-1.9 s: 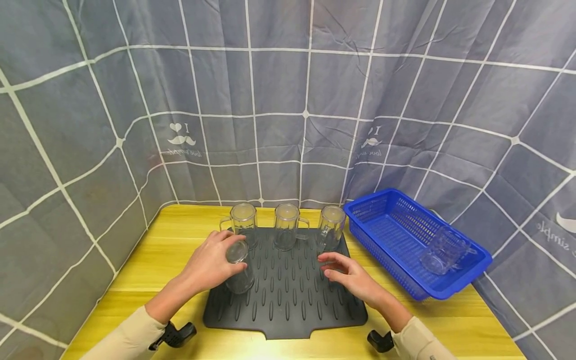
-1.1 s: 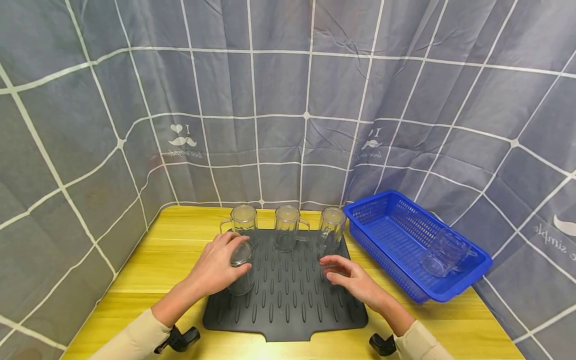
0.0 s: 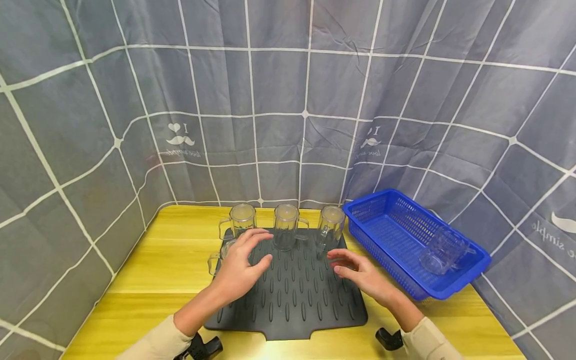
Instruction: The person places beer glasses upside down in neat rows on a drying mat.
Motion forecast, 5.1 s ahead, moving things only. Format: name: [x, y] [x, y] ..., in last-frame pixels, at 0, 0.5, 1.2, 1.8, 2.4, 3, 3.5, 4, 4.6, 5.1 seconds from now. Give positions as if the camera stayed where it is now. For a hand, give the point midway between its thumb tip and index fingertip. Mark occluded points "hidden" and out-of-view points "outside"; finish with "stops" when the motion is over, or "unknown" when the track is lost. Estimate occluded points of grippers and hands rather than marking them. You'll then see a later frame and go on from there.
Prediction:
left hand: [270, 247] [287, 257] [294, 267] [297, 268] [299, 271] [298, 273] [298, 274] [298, 274] [300, 272] [302, 270]
right hand: [328, 262] [334, 257] [354, 243] [392, 222] [419, 212] [436, 212] [439, 225] [438, 234] stops

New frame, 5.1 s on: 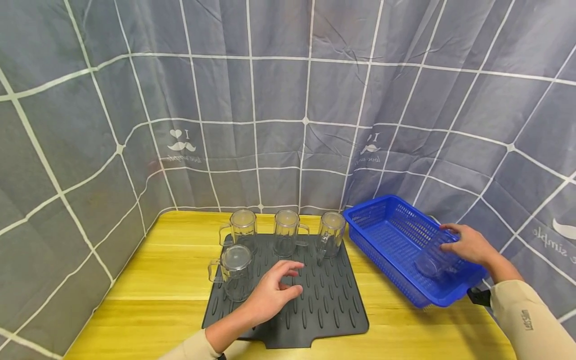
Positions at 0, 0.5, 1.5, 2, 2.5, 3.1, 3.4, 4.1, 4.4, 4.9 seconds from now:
clear glass beer mug: [438, 256] [424, 243] [395, 223] [386, 227] [373, 236] [356, 252] [347, 259] [329, 267] [323, 269] [319, 270]
left hand: [302, 276] [302, 276] [303, 276] [303, 276] [303, 277] [302, 275] [301, 273] [301, 263] [300, 263] [299, 258]
right hand: [438, 237] [427, 228] [412, 210] [405, 215] [394, 223] [376, 240] [368, 246] [351, 256] [348, 259] [341, 267]

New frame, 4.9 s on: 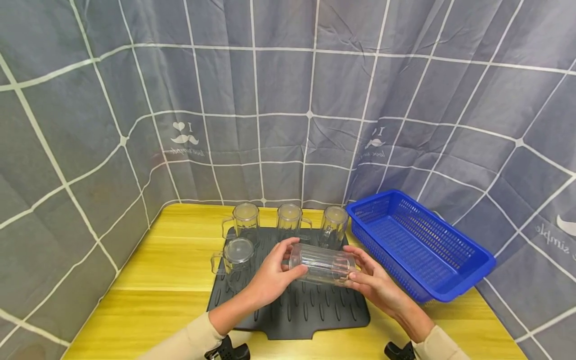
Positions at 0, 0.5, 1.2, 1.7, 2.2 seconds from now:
clear glass beer mug: [321, 265] [312, 264] [300, 262] [294, 263] [293, 265]

